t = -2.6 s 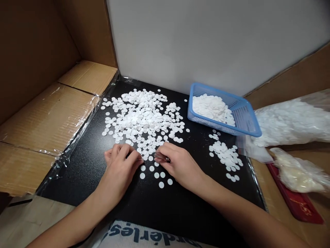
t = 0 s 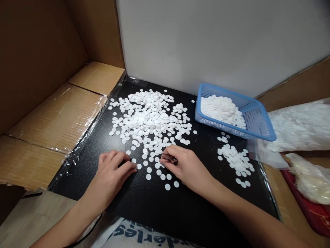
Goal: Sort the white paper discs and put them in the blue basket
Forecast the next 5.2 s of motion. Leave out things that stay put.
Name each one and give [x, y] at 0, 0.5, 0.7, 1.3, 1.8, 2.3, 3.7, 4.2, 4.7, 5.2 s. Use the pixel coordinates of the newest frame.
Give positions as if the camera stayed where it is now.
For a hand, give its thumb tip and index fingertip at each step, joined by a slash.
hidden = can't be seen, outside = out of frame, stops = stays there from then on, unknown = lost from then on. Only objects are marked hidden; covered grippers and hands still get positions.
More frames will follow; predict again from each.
small metal thread snips: [170, 160] [152, 175] [143, 166] [182, 166] [152, 188] [229, 168] [169, 165] [177, 176] [158, 157] [156, 159]
left hand: [134, 167]/[136, 167] [128, 173]/[128, 171] [120, 169]/[123, 170] [134, 158]/[133, 162] [130, 162]/[135, 168] [137, 172]/[141, 174] [143, 149]/[143, 153] [138, 152]/[139, 159] [134, 153]/[138, 156] [138, 156]/[138, 159]
right hand: [162, 161]/[166, 164] [151, 173]/[141, 169] [140, 168]/[139, 167] [170, 163]/[166, 166] [158, 178]/[153, 185] [213, 163]/[213, 167] [171, 155]/[163, 160] [178, 164]/[168, 167] [162, 155]/[155, 157] [158, 153]/[152, 156]

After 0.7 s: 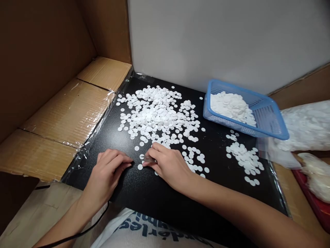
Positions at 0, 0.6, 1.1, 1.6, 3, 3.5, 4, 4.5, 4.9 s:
small metal thread snips: [151, 161] [192, 161] [161, 181] [240, 165] [178, 160] [186, 170] [166, 152] [164, 154] [164, 147]
left hand: [129, 162]/[133, 164] [142, 152]/[141, 156] [140, 156]/[145, 162] [146, 166]/[150, 168] [151, 144]/[152, 148] [147, 147]/[148, 153] [143, 147]/[147, 150] [147, 150]/[147, 154] [147, 148]/[150, 150]
right hand: [148, 163]/[147, 161] [180, 158]/[175, 161] [167, 172]/[162, 179] [223, 159]/[223, 163] [179, 151]/[171, 155] [187, 159]/[177, 162] [170, 150]/[162, 152] [166, 148]/[160, 151] [165, 151]/[163, 150]

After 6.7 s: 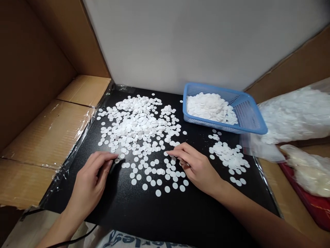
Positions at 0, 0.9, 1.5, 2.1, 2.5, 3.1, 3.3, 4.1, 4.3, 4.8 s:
small metal thread snips: [183, 162] [146, 153] [150, 157] [156, 154] [153, 157] [156, 157] [157, 156] [159, 152] [160, 154] [159, 146]
left hand: [112, 161]/[119, 159] [111, 159]/[115, 161] [119, 161]/[117, 165] [109, 158]/[117, 158] [117, 154]/[117, 159] [141, 158]/[141, 161] [140, 158]/[140, 161] [129, 160]/[128, 167] [122, 154]/[122, 159] [133, 148]/[134, 153]
right hand: [185, 159]/[166, 155] [145, 156]/[144, 158] [149, 161]/[147, 162] [155, 157]/[146, 158] [152, 156]/[147, 157] [158, 152]/[148, 156] [156, 151]/[150, 157] [157, 149]/[154, 151] [155, 153]/[156, 157] [158, 148]/[154, 148]

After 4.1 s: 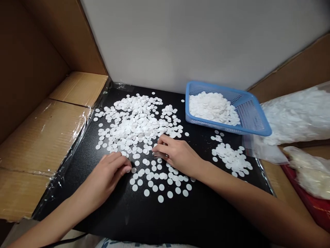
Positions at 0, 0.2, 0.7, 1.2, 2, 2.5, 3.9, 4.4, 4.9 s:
small metal thread snips: [161, 156] [162, 157] [161, 149] [167, 159] [160, 153] [156, 150] [154, 155] [153, 149] [155, 147]
left hand: [129, 165]/[129, 172] [122, 159]/[122, 164] [133, 152]/[135, 156] [134, 158]/[134, 161] [127, 156]/[128, 161] [129, 156]/[128, 162] [132, 158]/[130, 164] [130, 159]/[129, 164] [135, 148]/[136, 150]
right hand: [158, 152]/[155, 154] [157, 156]/[158, 161] [159, 151]/[155, 151] [163, 155]/[158, 161] [158, 153]/[155, 155] [153, 151]/[153, 154] [154, 150]/[154, 154] [152, 150]/[147, 153] [150, 150]/[151, 153]

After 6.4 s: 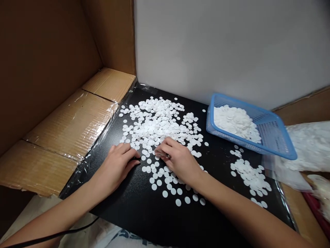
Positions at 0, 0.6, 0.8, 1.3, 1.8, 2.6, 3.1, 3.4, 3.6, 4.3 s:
small metal thread snips: [163, 155] [151, 164] [150, 164] [162, 163] [154, 152] [157, 151] [152, 148] [161, 155] [164, 182] [191, 212]
white paper disc: hidden hidden hidden hidden hidden hidden [127, 154] [131, 168] [150, 180] [172, 201]
left hand: [138, 159]/[139, 161] [141, 160]/[139, 166] [137, 162]/[136, 167] [138, 150]/[141, 152] [137, 161]/[145, 156] [140, 148]/[139, 151] [130, 153]/[130, 151] [136, 165]/[133, 172] [151, 177]/[147, 185] [165, 194]/[165, 206]
right hand: [160, 153]/[156, 156] [153, 152]/[153, 159] [152, 152]/[152, 160] [157, 165]/[158, 169] [148, 153]/[153, 153] [151, 155]/[155, 157] [151, 151]/[150, 150] [151, 160]/[157, 162] [149, 181]/[156, 181] [177, 207]/[180, 214]

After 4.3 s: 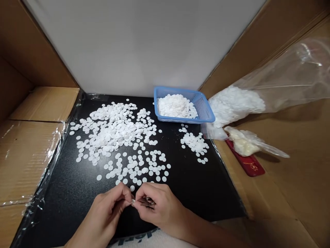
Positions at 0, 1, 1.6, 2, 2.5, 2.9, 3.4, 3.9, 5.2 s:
small metal thread snips: [146, 202] [186, 150] [196, 153] [185, 148] [190, 151] stops
white paper disc: [133, 201] [126, 149] hidden hidden hidden hidden hidden hidden hidden
left hand: [126, 198]/[126, 209] [120, 126]/[138, 133] [172, 133]/[188, 135] [148, 161]/[151, 165] [134, 143]/[135, 144] [135, 143]/[135, 146] [132, 157]/[133, 162] [134, 149]/[133, 149] [132, 150]/[132, 150]
right hand: [138, 203]/[140, 208] [185, 152]/[181, 143] [187, 147]/[182, 151] [179, 137]/[174, 138] [154, 145]/[155, 148] [158, 141]/[153, 144] [146, 144]/[143, 146] [144, 151]/[145, 154] [144, 149]/[142, 151]

